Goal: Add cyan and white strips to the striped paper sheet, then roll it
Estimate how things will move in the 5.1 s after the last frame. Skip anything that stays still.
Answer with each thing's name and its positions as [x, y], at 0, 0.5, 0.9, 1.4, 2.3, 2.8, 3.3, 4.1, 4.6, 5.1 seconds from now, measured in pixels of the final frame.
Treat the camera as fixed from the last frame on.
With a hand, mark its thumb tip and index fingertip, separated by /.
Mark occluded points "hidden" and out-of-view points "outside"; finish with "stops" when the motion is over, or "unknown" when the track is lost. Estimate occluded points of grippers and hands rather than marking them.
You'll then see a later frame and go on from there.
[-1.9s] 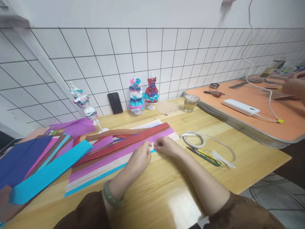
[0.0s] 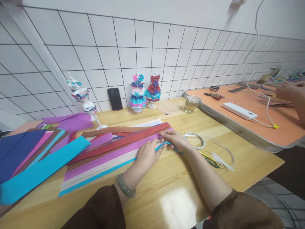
left hand: [161, 149]/[159, 143] [161, 150]/[158, 143] [161, 150]/[158, 143] [160, 150]/[157, 143] [160, 150]/[157, 143] [162, 152]/[163, 143] [164, 155]/[163, 148] [165, 156]/[163, 148] [157, 160]/[154, 153] [122, 180]/[119, 168]
right hand: [161, 133]/[160, 136] [172, 138]/[170, 135] [180, 137]/[176, 135] [180, 137]/[179, 138] [181, 136]/[178, 136] [187, 135]/[183, 130] [179, 150]/[175, 140] [179, 149]/[176, 138] [179, 150]/[176, 138] [171, 155]/[167, 145]

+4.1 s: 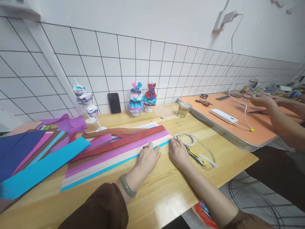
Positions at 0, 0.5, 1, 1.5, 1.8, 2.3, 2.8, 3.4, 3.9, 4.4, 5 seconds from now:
left hand: [159, 154]/[158, 148] [153, 158]/[150, 152] [121, 176]/[118, 165] [62, 206]/[61, 191] [55, 207]/[54, 194] [44, 204]/[52, 193] [60, 190]/[58, 188] [57, 189]/[60, 188] [56, 190]/[57, 177] [60, 188]/[61, 167] [59, 187]/[62, 167]
right hand: [172, 149]/[169, 139] [172, 149]/[169, 139] [165, 153]/[162, 145] [161, 156]/[160, 148] [110, 190]/[106, 175] outside/[40, 210] [90, 217]/[81, 205] [93, 210]/[85, 201] [94, 207]/[84, 200] [94, 206]/[84, 201] [98, 205]/[85, 201]

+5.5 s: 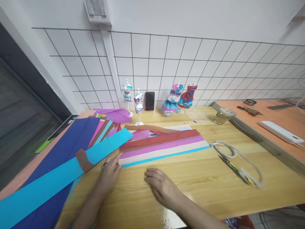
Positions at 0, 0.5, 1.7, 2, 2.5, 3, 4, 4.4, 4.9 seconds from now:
multicolored striped paper sheet: [162, 144] [162, 145] [163, 147] [162, 154] [164, 167] [169, 170] [175, 173] [174, 174] [173, 175]
narrow cyan paper strip: [166, 156] [166, 156] [169, 158] [168, 163] [177, 177] [179, 184] [189, 187] [191, 190] [193, 192]
left hand: [120, 164]/[122, 152] [121, 164]/[124, 155] [127, 165]/[120, 145] [128, 177]/[121, 154] [120, 199]/[120, 185] unknown
right hand: [152, 185]/[143, 180] [152, 184]/[144, 181] [156, 172]/[152, 170] [172, 160]/[169, 160] [179, 167]/[177, 164] [183, 170]/[181, 170] [192, 165]/[187, 162] [198, 164]/[190, 160] [201, 165]/[192, 162]

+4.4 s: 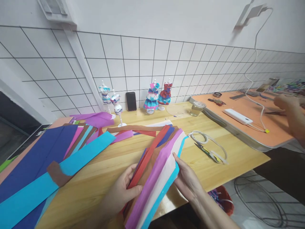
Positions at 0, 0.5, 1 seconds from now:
left hand: [144, 186]/[145, 165] [137, 174]/[139, 162] [132, 172]/[136, 168]

